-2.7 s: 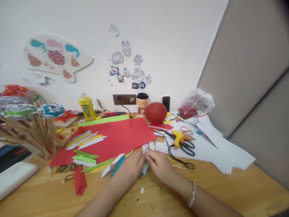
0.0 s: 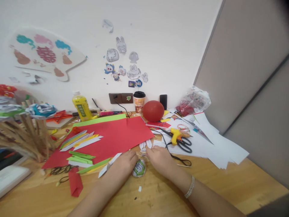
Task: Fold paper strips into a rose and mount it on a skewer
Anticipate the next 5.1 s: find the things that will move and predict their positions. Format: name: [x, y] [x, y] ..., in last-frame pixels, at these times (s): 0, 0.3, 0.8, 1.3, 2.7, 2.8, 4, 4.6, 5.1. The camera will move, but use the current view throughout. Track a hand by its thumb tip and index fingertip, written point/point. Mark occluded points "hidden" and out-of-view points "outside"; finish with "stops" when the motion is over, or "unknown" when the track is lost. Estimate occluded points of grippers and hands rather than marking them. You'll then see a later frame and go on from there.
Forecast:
green and white paper rose: [139, 168] [139, 169] [140, 169] [139, 168] [139, 160] [138, 160] [140, 159] [140, 160] [139, 162]
short thin wooden stick: [142, 156] [142, 156] [142, 155] [142, 155] hidden hidden [144, 168] stops
left hand: [132, 159]/[136, 166] [131, 159]/[136, 165] [133, 159]/[136, 166] [129, 162]/[137, 166] [131, 159]/[139, 152] [130, 159]/[139, 152] [133, 157]/[141, 150] [133, 159]/[139, 151] [131, 158]/[138, 151]
right hand: [149, 153]/[149, 157] [149, 154]/[149, 157] [150, 154]/[150, 156] [149, 155]/[148, 157] [139, 171]/[135, 150] [139, 171]/[135, 150] [146, 161]/[137, 149] [142, 164]/[136, 150] [146, 164]/[135, 152]

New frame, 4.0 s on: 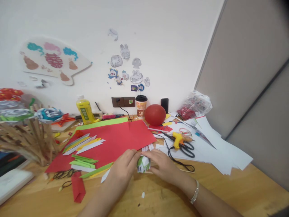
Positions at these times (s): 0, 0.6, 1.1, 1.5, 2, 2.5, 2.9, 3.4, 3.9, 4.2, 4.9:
left hand: [136, 162]/[144, 154] [136, 164]/[143, 156] [135, 163]/[141, 155] [138, 160]/[143, 156] [139, 157]/[139, 159] [137, 161]/[142, 159] [138, 161]/[142, 156] [135, 164]/[143, 158] [137, 164]/[144, 157] [138, 165]/[143, 157] [141, 162]/[144, 160]

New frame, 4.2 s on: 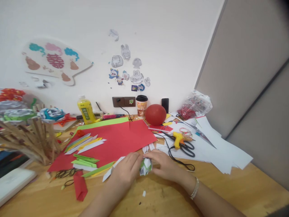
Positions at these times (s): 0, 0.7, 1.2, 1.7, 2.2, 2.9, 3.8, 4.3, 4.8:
green and white paper rose: [145, 166] [147, 162] [148, 158] [142, 155] [144, 161] [147, 171] [147, 174] [145, 168] [145, 173]
short thin wooden stick: [148, 172] [148, 172] [148, 172] [145, 170] [152, 164] hidden [145, 159] stops
left hand: [139, 164]/[144, 157] [142, 161]/[145, 159] [145, 170]/[146, 150] [143, 159]/[139, 149] [146, 169]/[147, 156] [146, 160]/[148, 166] [145, 164]/[147, 171] [141, 163]/[146, 163] [143, 165]/[147, 165]
right hand: [151, 168]/[141, 157] [152, 164]/[143, 153] [150, 164]/[144, 150] [147, 172]/[146, 167] [147, 159]/[148, 155] [144, 160]/[145, 163] [149, 160]/[148, 162] [149, 157]/[146, 156] [147, 162]/[143, 162]

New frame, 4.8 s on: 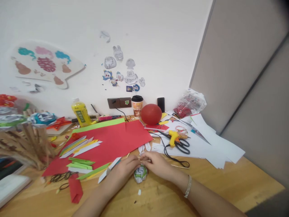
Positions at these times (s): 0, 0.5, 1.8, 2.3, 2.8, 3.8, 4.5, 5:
left hand: [138, 164]/[142, 165] [142, 181]/[142, 165] [139, 161]/[141, 165] [138, 162]/[139, 167] [135, 165]/[141, 165] [136, 166]/[140, 166] [135, 166]/[137, 170] [137, 169]/[138, 169]
right hand: [143, 162]/[138, 162] [140, 167]/[139, 164] [142, 163]/[139, 164] [140, 164]/[138, 166] [141, 159]/[143, 167] [142, 160]/[147, 167] [142, 164]/[143, 167] [141, 164]/[144, 169]

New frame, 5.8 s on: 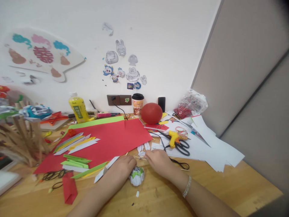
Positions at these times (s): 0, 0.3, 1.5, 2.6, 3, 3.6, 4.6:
green and white paper rose: [137, 176] [138, 176] [138, 177] [138, 168] [138, 168] [138, 167] [140, 164]
left hand: [130, 164]/[133, 171] [134, 164]/[133, 170] [130, 166]/[135, 172] [132, 162]/[137, 159] [131, 163]/[135, 163] [131, 162]/[137, 160] [141, 180]/[142, 153]
right hand: [146, 155]/[147, 157] [145, 156]/[147, 157] [145, 157]/[146, 159] [139, 158]/[139, 166] [139, 158]/[141, 167] [139, 159]/[137, 166] unknown

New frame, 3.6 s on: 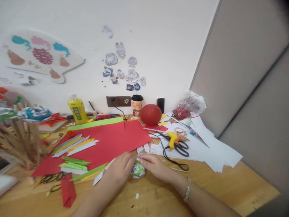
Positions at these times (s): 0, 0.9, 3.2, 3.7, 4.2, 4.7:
green and white paper rose: [138, 169] [139, 165] [139, 165] [141, 166] [138, 171] [133, 173]
short thin wooden stick: hidden hidden hidden hidden [141, 157] [138, 166]
left hand: [131, 164]/[137, 161] [141, 181]/[142, 154] unknown

